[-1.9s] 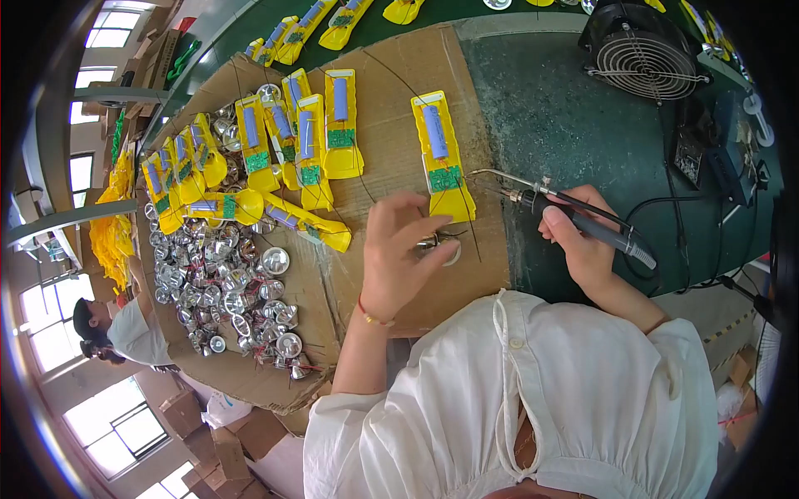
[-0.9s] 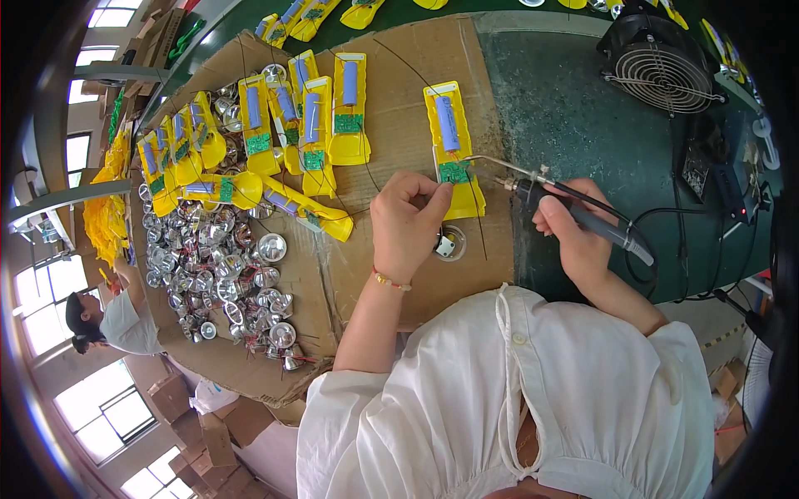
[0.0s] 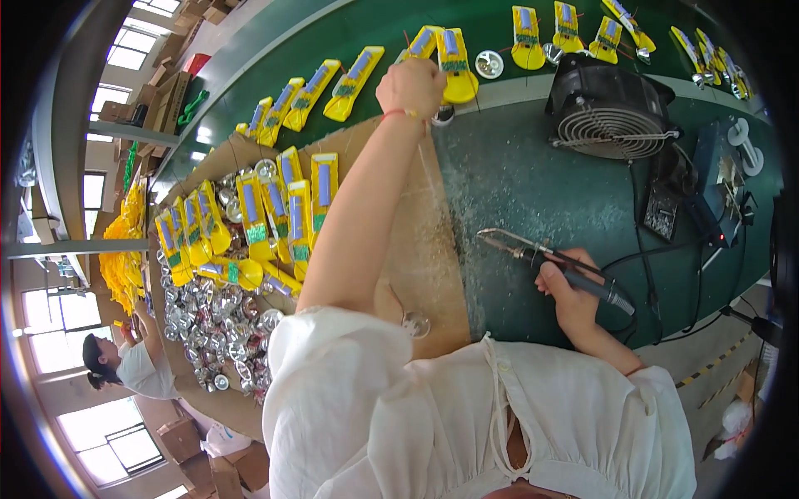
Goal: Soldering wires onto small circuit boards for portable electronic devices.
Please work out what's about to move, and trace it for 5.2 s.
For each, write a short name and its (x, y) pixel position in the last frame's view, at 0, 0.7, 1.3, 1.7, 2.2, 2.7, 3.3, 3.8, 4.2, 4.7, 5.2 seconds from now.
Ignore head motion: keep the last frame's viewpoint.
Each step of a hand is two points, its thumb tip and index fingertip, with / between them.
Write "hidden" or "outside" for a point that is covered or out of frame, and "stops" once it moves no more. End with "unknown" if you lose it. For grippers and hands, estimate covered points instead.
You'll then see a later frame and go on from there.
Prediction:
soldering iron with solder feeder: (568, 271) (573, 260) (569, 271) (544, 307) (532, 304) (532, 298) (527, 293) (543, 283) (566, 270) (565, 260) (563, 260)
yellow housing with battery and circuit board: (456, 65) (503, 42) stops
yellow housing with battery and circuit board: (421, 45) (421, 45) (421, 45) (421, 45) (421, 45) (421, 45) (421, 45) (421, 45) (427, 240) (445, 65) (445, 65)
yellow housing with battery and circuit board: (280, 282) (280, 282) (280, 282) (280, 282) (280, 282) (280, 282) (280, 282) (280, 282) (280, 282) (280, 282) (292, 299)
silver reflector with wires: (442, 114) (487, 74) stops
silver reflector with wires: (416, 326) (416, 326) (413, 356) (407, 331) hidden hidden hidden hidden hidden (412, 98) (412, 98)
left hand: (444, 78)/(432, 77) (390, 252)/(372, 269) (422, 327)/(413, 325) (412, 293)/(413, 289) (421, 282)/(420, 283) (422, 281)/(421, 284) (420, 277)/(418, 283) (419, 277)/(417, 284) (425, 271)/(422, 275) (357, 208)/(315, 188) (333, 323)/(308, 300)
right hand: (543, 264)/(549, 259) (556, 251)/(557, 247) (552, 261)/(552, 251) (514, 301)/(521, 288) (499, 296)/(508, 286) (505, 292)/(512, 283) (493, 287)/(500, 279) (521, 276)/(524, 266) (544, 261)/(546, 255) (551, 250)/(553, 246) (547, 252)/(549, 248)

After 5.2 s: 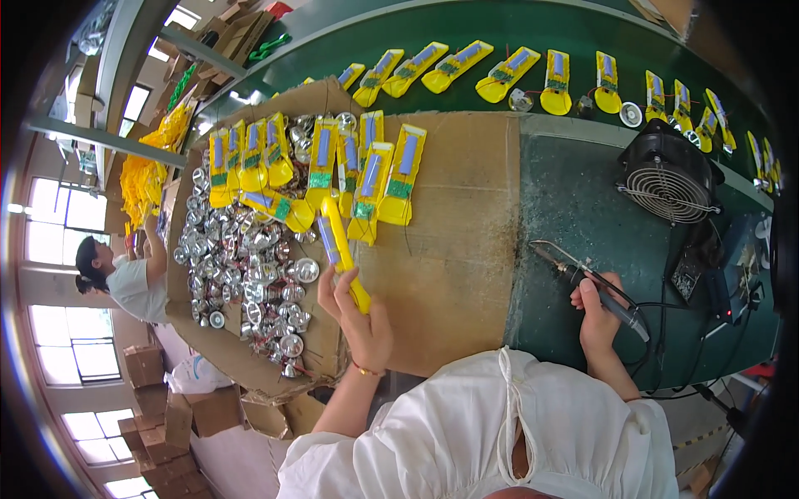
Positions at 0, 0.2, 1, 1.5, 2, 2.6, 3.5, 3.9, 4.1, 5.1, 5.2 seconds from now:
soldering iron with solder feeder: (597, 289) (594, 289) (602, 283) (604, 276) (604, 279) (604, 290) (549, 284) (555, 286) stops
yellow housing with battery and circuit board: (341, 254) (333, 159) (338, 165) stops
yellow housing with battery and circuit board: (507, 74) (507, 74) (483, 174) (470, 217) stops
left hand: (368, 291)/(352, 260) (344, 215)/(338, 188) (461, 202)/(448, 204) (220, 252)/(227, 262) (249, 253)/(250, 239) (375, 303)/(376, 290) (451, 245)/(447, 250) unknown
right hand: (586, 278)/(587, 275) (580, 279)/(582, 277) (596, 276)/(596, 272) (594, 267)/(593, 265) (592, 269)/(592, 265) (593, 273)/(592, 269) (521, 269)/(528, 262) (527, 272)/(535, 265) stops

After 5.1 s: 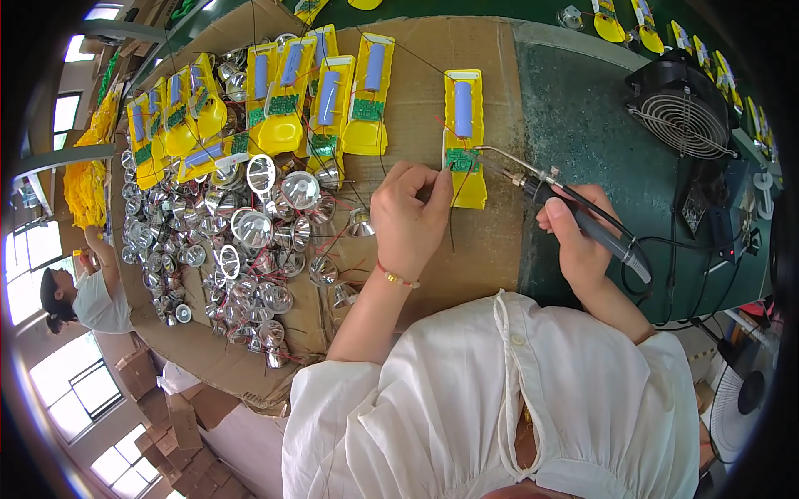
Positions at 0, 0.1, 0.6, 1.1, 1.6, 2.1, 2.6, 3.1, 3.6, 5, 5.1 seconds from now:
soldering iron with solder feeder: (579, 218) (580, 219) (578, 224) (576, 226) (602, 232) (625, 233) (617, 234) (624, 222) (629, 214) (587, 279) (592, 278)
yellow housing with battery and circuit board: hidden hidden hidden hidden hidden outside outside (486, 46) (485, 188) stops
silver reflector with wires: hidden hidden (426, 197) (432, 197) (429, 196) (625, 38) stops
left hand: (444, 173)/(439, 181) (443, 174)/(438, 182) (449, 178)/(443, 182) (455, 177)/(447, 181) (454, 177)/(446, 181) (442, 175)/(434, 176) outside (482, 75)/(468, 79) (483, 246)/(472, 225) (461, 234)/(453, 234) (461, 233)/(453, 233)
right hand: (549, 201)/(554, 194) (553, 203)/(559, 194) (550, 208)/(555, 201) (548, 210)/(556, 203) (586, 218)/(589, 209) (609, 219)/(612, 213) (598, 217)/(603, 214) (608, 206)/(610, 203) (621, 202)/(619, 197) (556, 266)/(564, 256) (565, 265)/(571, 253)

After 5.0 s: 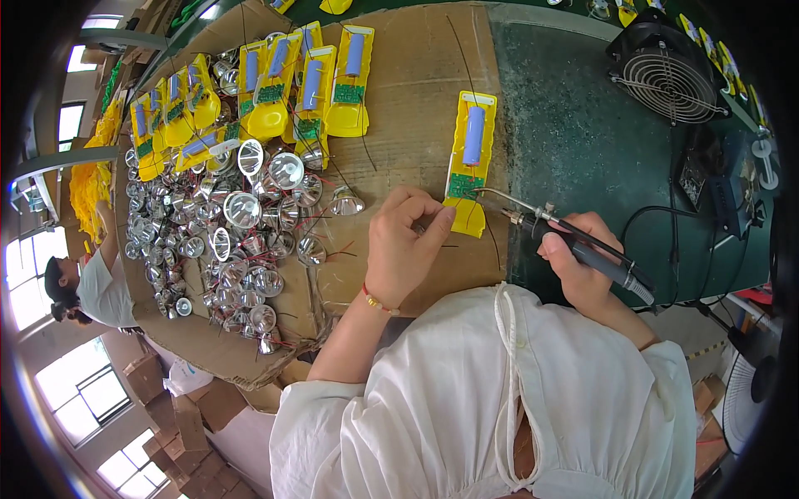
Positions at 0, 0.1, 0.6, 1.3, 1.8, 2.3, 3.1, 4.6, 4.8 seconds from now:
soldering iron with solder feeder: (582, 249) (587, 248) (594, 246) (575, 240) (590, 234) (612, 217) (609, 201) (553, 214) (551, 217)
yellow housing with battery and circuit board: (469, 163) (469, 163) (469, 163) (469, 163) (469, 163) (535, 41) outside stops
yellow housing with battery and circuit board: outside outside outside outside outside outside (446, 141) stops
silver reflector with wires: hidden hidden hidden (432, 262) (431, 262) (506, 121) (583, 5) stops
left hand: (448, 209)/(440, 210) (447, 209)/(439, 210) (431, 224)/(428, 213) (448, 206)/(443, 207) (446, 206)/(439, 210) (499, 77)/(492, 80) (448, 211)/(428, 222) (426, 181)/(417, 182) (427, 182)/(418, 185)
right hand: (546, 236)/(556, 226) (556, 234)/(563, 224) (567, 230)/(573, 221) (541, 224)/(547, 217) (567, 222)/(571, 211) (591, 203)/(598, 198) (596, 190)/(597, 182) (518, 206)/(529, 196) (516, 206)/(524, 200)

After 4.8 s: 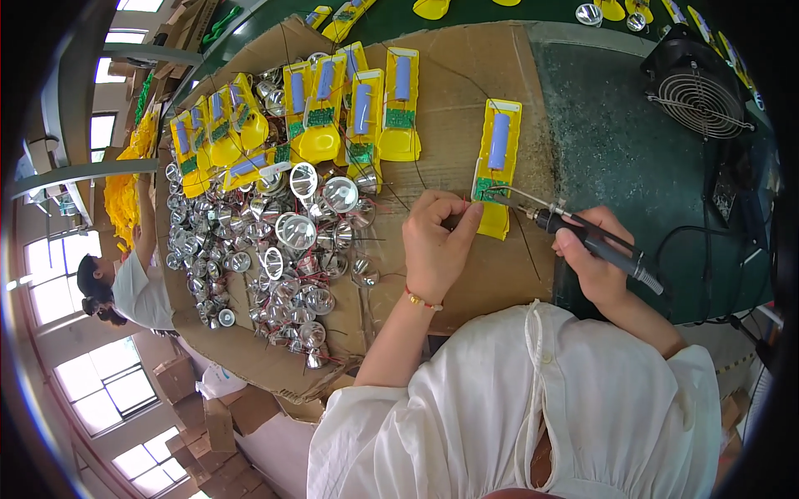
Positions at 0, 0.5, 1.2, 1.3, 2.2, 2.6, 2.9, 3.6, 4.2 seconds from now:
soldering iron with solder feeder: (592, 241) (603, 239) (600, 251) (599, 252) (637, 247) (641, 236) (636, 242) (653, 218) (631, 262)
yellow housing with battery and circuit board: (497, 170) (497, 170) (497, 170) (497, 170) (497, 170) (572, 42) outside stops
yellow housing with battery and circuit board: outside outside outside outside outside outside outside (498, 172) (498, 172)
silver reflector with wires: (397, 226) (397, 226) (397, 226) (397, 226) (397, 226) (566, 101) (603, 22) stops
left hand: (475, 207)/(466, 209) (472, 204)/(463, 207) (486, 213)/(482, 211) (488, 212)/(484, 211) (478, 211)/(475, 203) (551, 64)/(541, 67) outside (415, 248)/(406, 243) (435, 238)/(433, 238)
right hand: (560, 231)/(567, 224) (570, 227)/(576, 219) (570, 237)/(577, 230) (569, 239)/(578, 232) (611, 230)/(615, 222) (621, 226)/(626, 221) (616, 235)/(624, 229) (645, 211)/(642, 202) (613, 250)/(616, 237)

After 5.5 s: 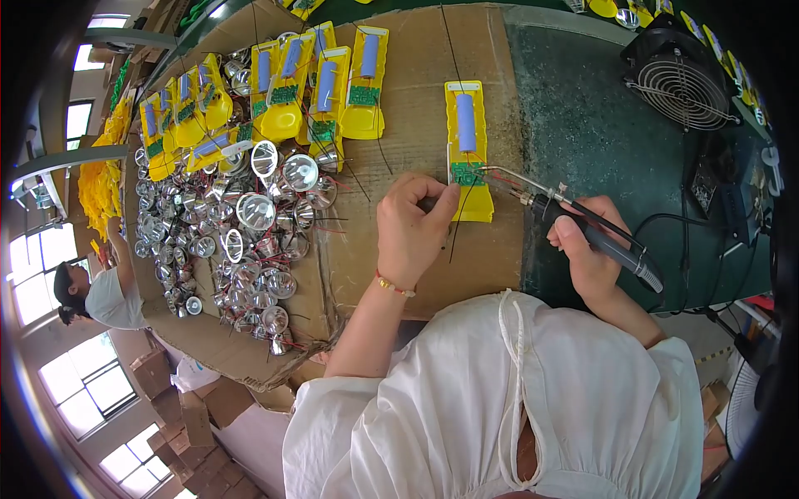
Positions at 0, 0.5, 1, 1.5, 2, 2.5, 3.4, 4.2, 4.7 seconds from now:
soldering iron with solder feeder: (592, 236) (593, 235) (587, 235) (593, 237) (605, 245) (602, 242) (593, 229) (636, 218) (621, 222)
yellow housing with battery and circuit board: (468, 151) (468, 151) (468, 151) (468, 151) (468, 151) (468, 151) (468, 151) (465, 150) outside
silver reflector with wires: hidden (443, 242) hidden hidden hidden hidden (449, 246) (447, 243) (452, 7)
left hand: (452, 186)/(444, 196) (452, 187)/(443, 196) (459, 196)/(452, 195) (462, 196)/(453, 197) (459, 202)/(450, 193) (464, 215)/(461, 213) (456, 191)/(446, 196) (451, 180)/(440, 179) outside
right hand: (561, 217)/(566, 206) (560, 221)/(566, 211) (556, 219)/(562, 210) (561, 220)/(567, 211) (575, 227)/(579, 217) (571, 228)/(577, 218) (567, 218)/(574, 205) (618, 202)/(622, 193) (598, 208)/(606, 201)

